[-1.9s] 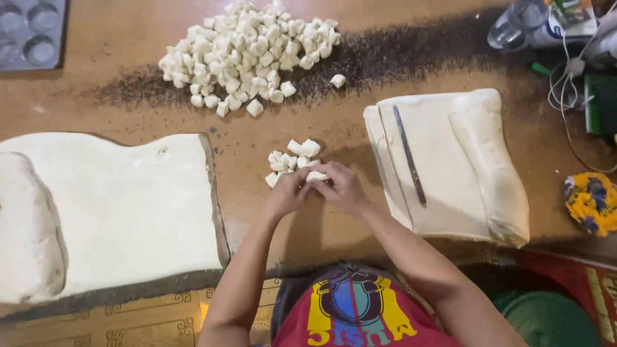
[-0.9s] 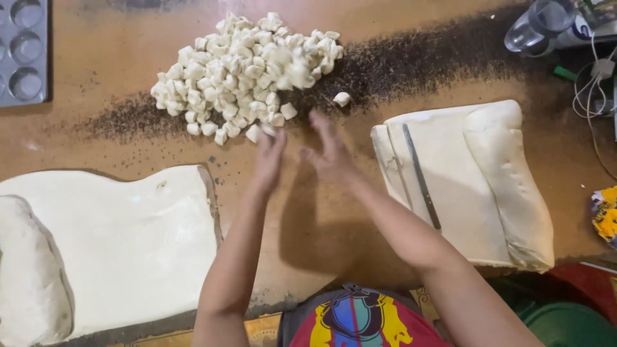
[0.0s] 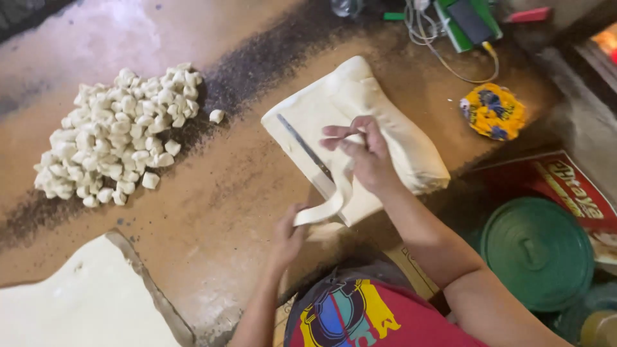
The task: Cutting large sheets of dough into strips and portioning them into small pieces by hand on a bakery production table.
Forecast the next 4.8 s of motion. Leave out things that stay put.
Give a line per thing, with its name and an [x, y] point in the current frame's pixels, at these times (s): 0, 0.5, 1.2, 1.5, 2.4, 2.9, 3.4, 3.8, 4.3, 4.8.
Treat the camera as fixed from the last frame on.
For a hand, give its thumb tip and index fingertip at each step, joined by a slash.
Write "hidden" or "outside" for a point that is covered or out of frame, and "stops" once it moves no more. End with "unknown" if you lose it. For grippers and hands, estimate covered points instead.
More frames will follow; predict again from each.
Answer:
long dough strip: [338, 193] [185, 311] [222, 270] [215, 281] [205, 283] [214, 270] [203, 277] [177, 289] [190, 294] [188, 286]
small dough piece: hidden hidden [269, 207] [238, 186] stops
left hand: [305, 225]/[311, 207] [236, 269]/[236, 243] [286, 243]/[285, 254] [249, 243]/[231, 209] [241, 249]/[226, 225] [259, 241]/[257, 232] [257, 241]/[261, 247] [220, 244]/[216, 218] [230, 252]/[207, 219] [240, 258]/[222, 230]
right hand: [341, 144]/[352, 132] [196, 275]/[215, 271] [259, 221]/[268, 207] [245, 247]/[241, 236] [237, 247]/[233, 227] [250, 225]/[250, 197] [242, 219]/[253, 209] [210, 252]/[205, 241] [226, 255]/[224, 242] [233, 247]/[218, 224]

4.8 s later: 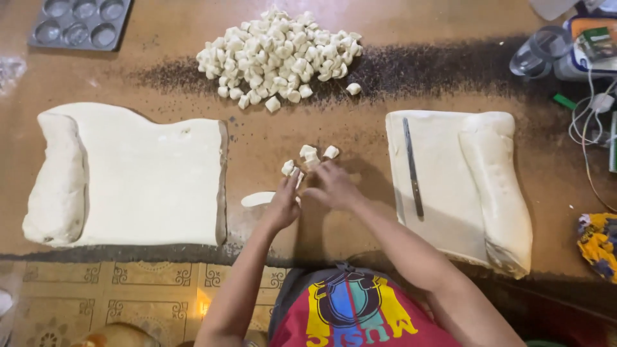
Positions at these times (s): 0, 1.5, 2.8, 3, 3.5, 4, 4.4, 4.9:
long dough strip: [260, 199] [275, 208] hidden hidden hidden hidden hidden hidden
left hand: [303, 208]/[307, 176] [312, 204]/[312, 203] [310, 198]/[313, 172] [311, 191]/[316, 161] [304, 194]/[311, 155] [325, 191]/[321, 178] [334, 192]/[332, 197] [321, 200]/[330, 177]
right hand: [306, 195]/[306, 170] [303, 190]/[312, 188] [316, 188]/[324, 166] [304, 190]/[309, 183] [301, 189]/[313, 179] [322, 183]/[336, 165] [328, 184]/[339, 181] [322, 203]/[323, 189]

